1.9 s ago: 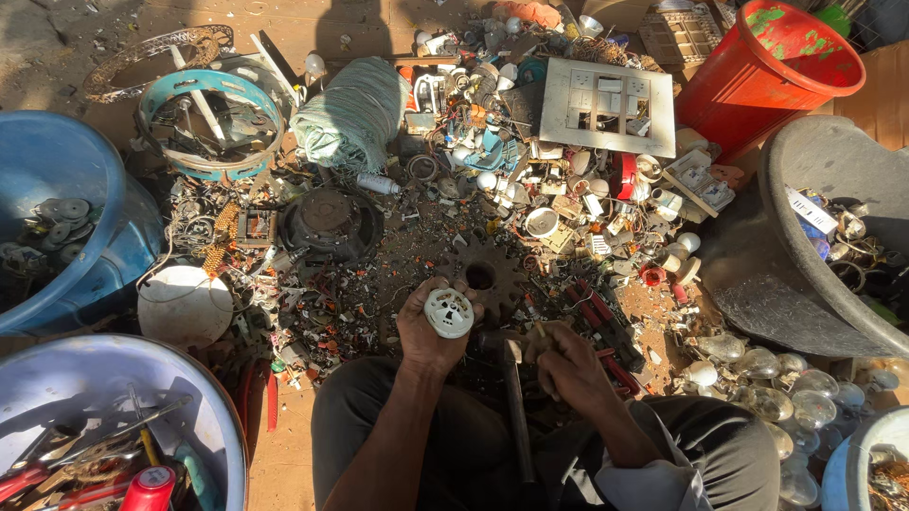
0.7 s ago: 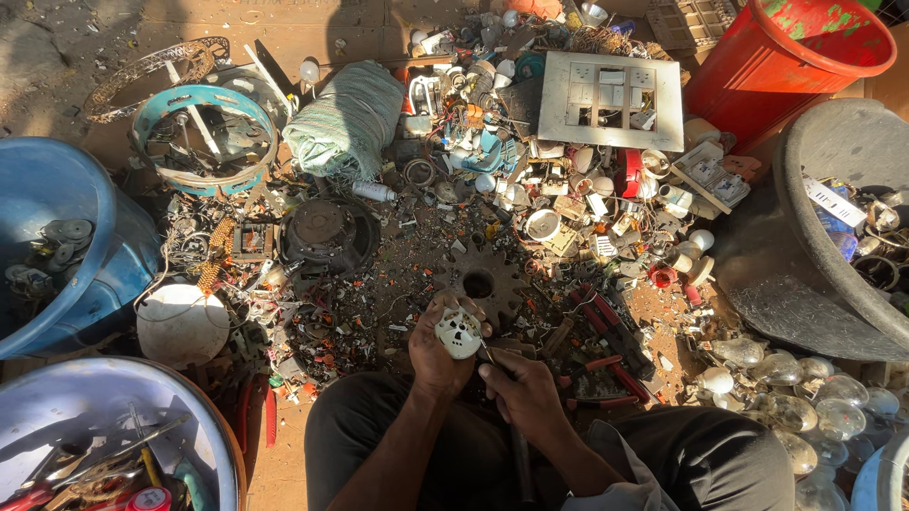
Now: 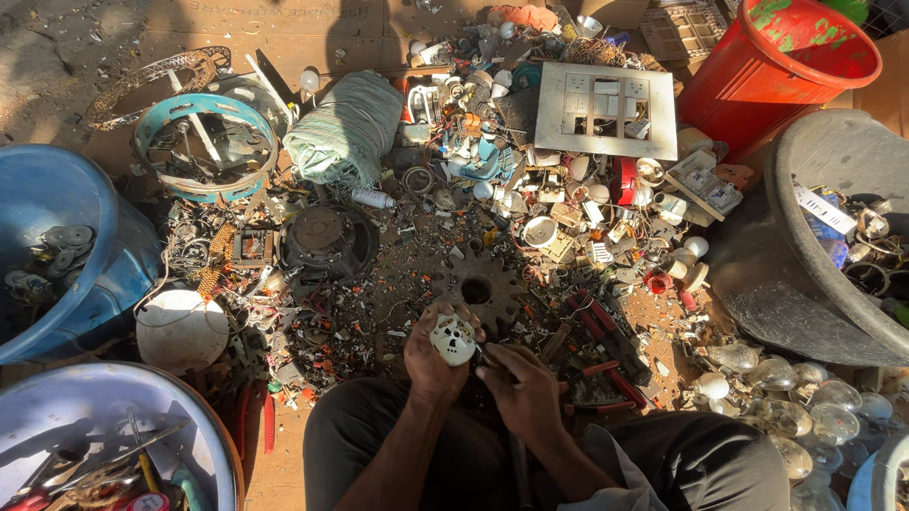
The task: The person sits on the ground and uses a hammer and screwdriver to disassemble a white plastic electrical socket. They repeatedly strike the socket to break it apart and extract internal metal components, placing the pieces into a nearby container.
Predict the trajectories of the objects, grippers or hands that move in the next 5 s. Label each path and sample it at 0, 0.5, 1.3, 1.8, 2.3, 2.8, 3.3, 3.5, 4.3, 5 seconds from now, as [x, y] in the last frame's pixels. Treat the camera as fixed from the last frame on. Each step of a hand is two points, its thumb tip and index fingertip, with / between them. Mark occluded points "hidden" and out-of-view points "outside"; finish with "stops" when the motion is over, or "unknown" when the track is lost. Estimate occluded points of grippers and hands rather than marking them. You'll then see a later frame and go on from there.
round white plastic socket: [453, 339] [455, 340] [458, 341] [468, 346] [471, 346] [472, 346] [471, 348] [471, 346] [475, 353] [474, 372]
thin screwdriver: [493, 363] [494, 365] [492, 372] [495, 373] [495, 373] [498, 369] [499, 369] [499, 371] [496, 395] [505, 380]
left hand: [434, 315]/[447, 314] [435, 314]/[451, 313] [441, 317]/[454, 314] [458, 322]/[473, 319] [462, 323]/[475, 318] [462, 326]/[476, 318] [461, 326]/[478, 318] [461, 325]/[477, 318] [465, 329]/[486, 321] [470, 345]/[483, 343]
right hand: [486, 373]/[494, 350] [484, 370]/[506, 368] [479, 379]/[495, 374] [488, 375]/[493, 373] [487, 374]/[494, 370] [487, 379]/[492, 369] [491, 378]/[496, 365] [490, 375]/[491, 371] [491, 391]/[492, 392] [490, 377]/[492, 368]

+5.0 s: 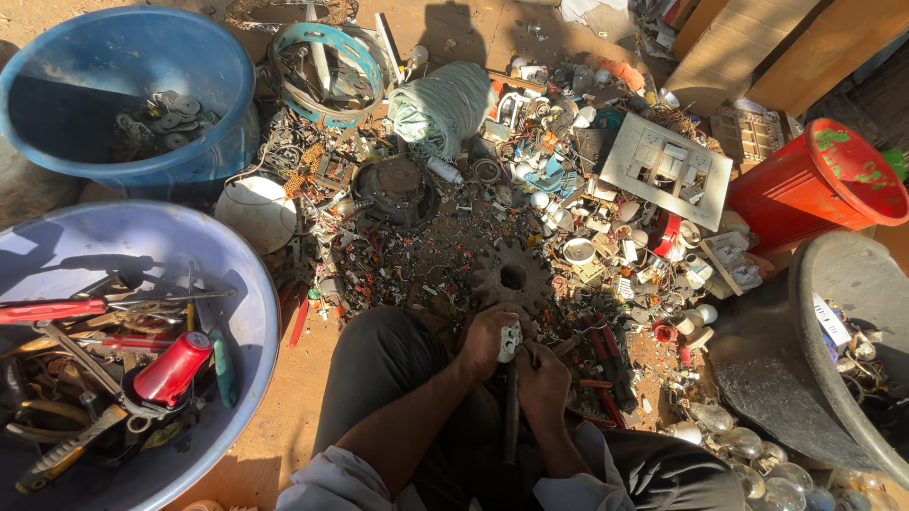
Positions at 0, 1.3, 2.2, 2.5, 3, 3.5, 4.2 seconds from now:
thin screwdriver: [531, 356] [517, 400] [518, 380] [522, 388] [522, 388] [516, 381] [521, 372]
right hand: [519, 348]/[521, 343] [506, 378]/[501, 376] [520, 382]/[509, 372] [528, 377]/[507, 383] [530, 377]/[508, 385] [514, 380]/[513, 378] [510, 385]/[529, 372]

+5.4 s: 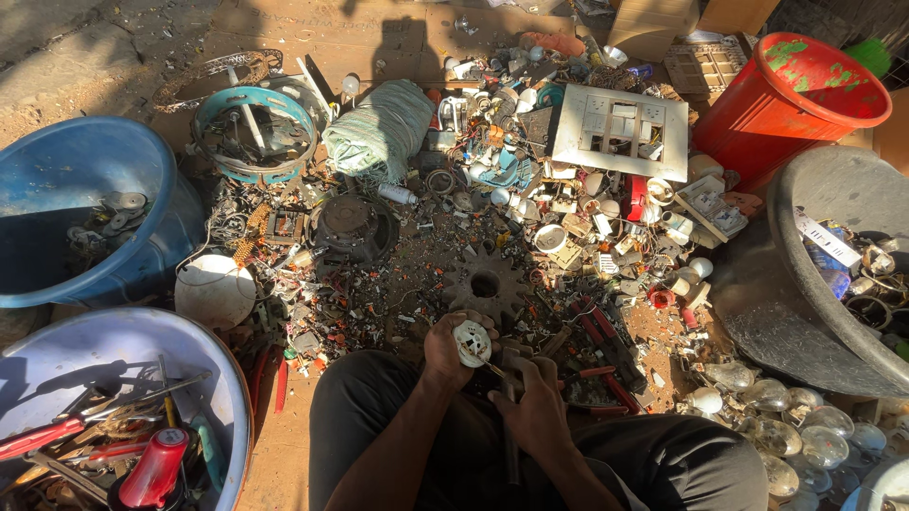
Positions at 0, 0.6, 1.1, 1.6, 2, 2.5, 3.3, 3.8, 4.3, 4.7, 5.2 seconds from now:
round white plastic socket: [472, 343] [471, 343] [472, 342] [473, 343] [473, 343] [476, 346] [475, 345] [474, 343] [481, 350] [486, 353] [494, 347]
thin screwdriver: [503, 376] [495, 383] [503, 380] [506, 379] [503, 382] [505, 383] [505, 381] [504, 381] [511, 378] [499, 378] [526, 354]
left hand: [462, 316]/[475, 318] [461, 316]/[474, 318] [461, 315]/[477, 317] [463, 315]/[478, 317] [461, 316]/[476, 316] [467, 317]/[483, 321] [466, 317]/[483, 320] [464, 317]/[481, 318] [472, 323]/[488, 325] [482, 329]/[495, 331] [480, 328]/[505, 315]
right hand: [497, 398]/[515, 361] [496, 391]/[498, 393] [502, 393]/[513, 384] [502, 390]/[517, 375] [498, 392]/[512, 387] [496, 397]/[516, 389] [503, 392]/[514, 378] [501, 395]/[518, 364] [492, 381]/[503, 383] [491, 385]/[499, 371] [507, 362]/[506, 348]

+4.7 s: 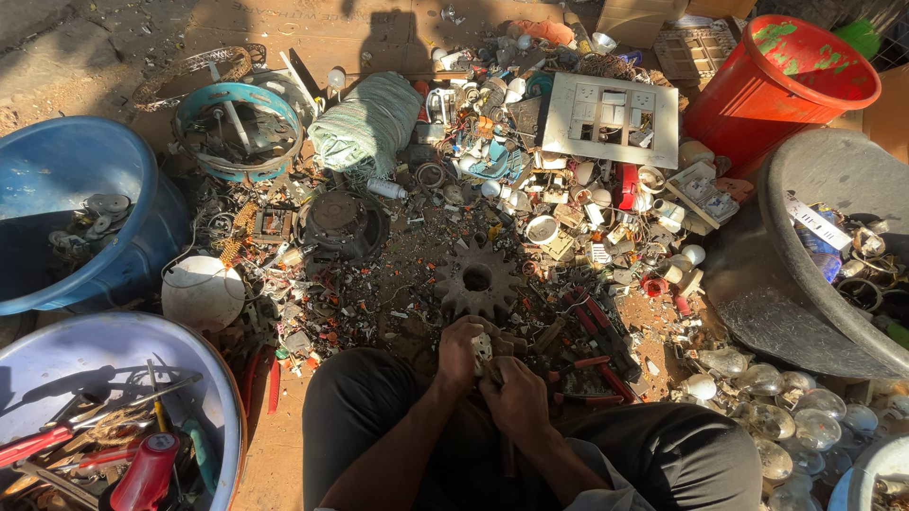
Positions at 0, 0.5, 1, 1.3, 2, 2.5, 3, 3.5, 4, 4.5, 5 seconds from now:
thin screwdriver: [494, 373] [521, 349] [516, 352] [507, 365] [508, 367] [507, 367] [510, 381] [509, 371] stops
left hand: [476, 325]/[490, 327] [474, 323]/[499, 311] [466, 309]/[483, 312] [460, 307]/[477, 307] [466, 312]/[480, 308] [463, 318]/[477, 312] stops
right hand: [487, 380]/[494, 367] [502, 357]/[501, 343] [517, 365]/[514, 344] [505, 366]/[502, 350] [510, 366]/[497, 357] [504, 378]/[508, 354] [510, 372]/[501, 385] [496, 373]/[513, 367] [495, 372]/[516, 362] [500, 372]/[519, 355] [502, 370]/[510, 358]

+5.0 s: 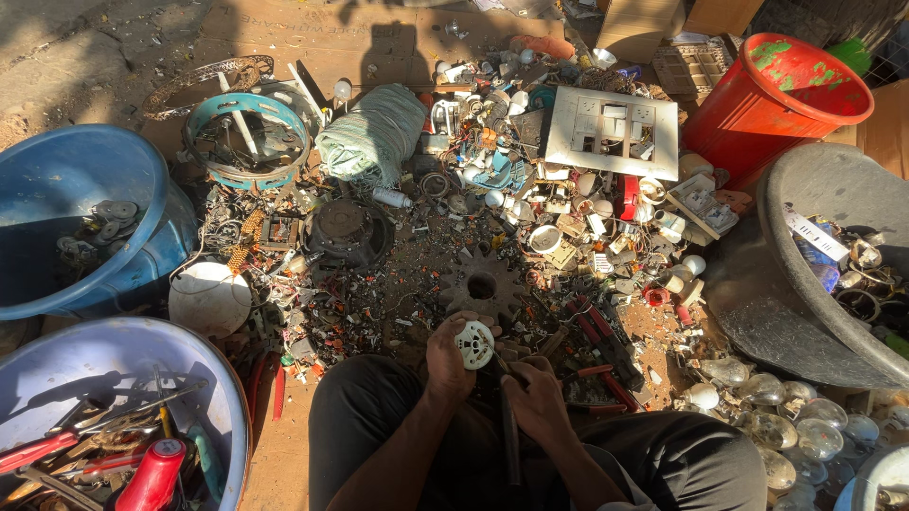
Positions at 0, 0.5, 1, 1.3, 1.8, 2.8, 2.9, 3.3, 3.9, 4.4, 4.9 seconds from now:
right hand: [503, 375]/[510, 363] [507, 373]/[516, 361] [496, 382]/[511, 369] [499, 383]/[517, 369] [501, 374]/[513, 363] [507, 368]/[498, 370] [508, 367]/[498, 368] [507, 367]/[502, 374] [510, 367]/[507, 384] [503, 376]/[511, 366] [506, 377]/[522, 375]

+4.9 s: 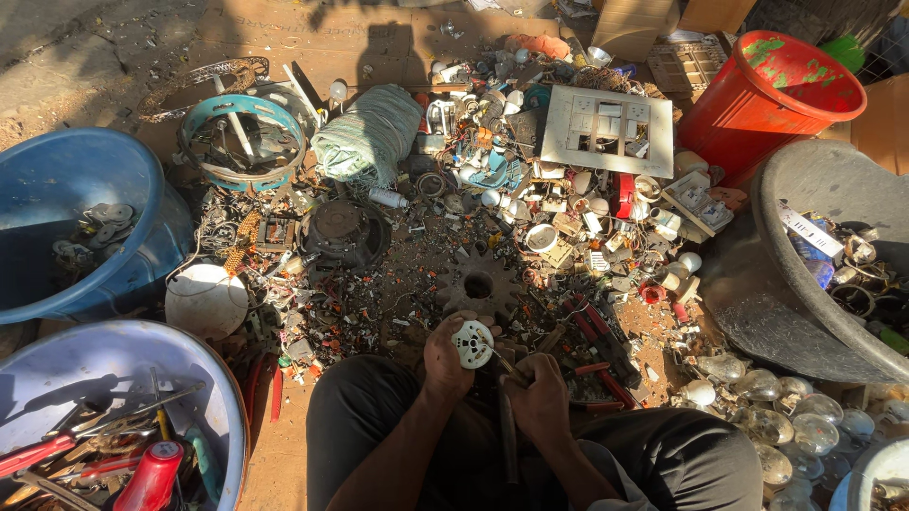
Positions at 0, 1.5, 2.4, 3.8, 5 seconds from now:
round white plastic socket: [473, 343] [474, 343] [507, 347] [471, 345] [475, 347]
thin screwdriver: [508, 369] [508, 369] [527, 400] [494, 387] [493, 393]
left hand: [457, 321]/[472, 316] [457, 318]/[474, 314] [502, 330]/[509, 314] [452, 315]/[473, 313] [461, 314]/[478, 323]
right hand: [505, 379]/[521, 377] [506, 380]/[519, 370] [519, 358]/[515, 359] [488, 391]/[484, 376] [497, 388]/[483, 399]

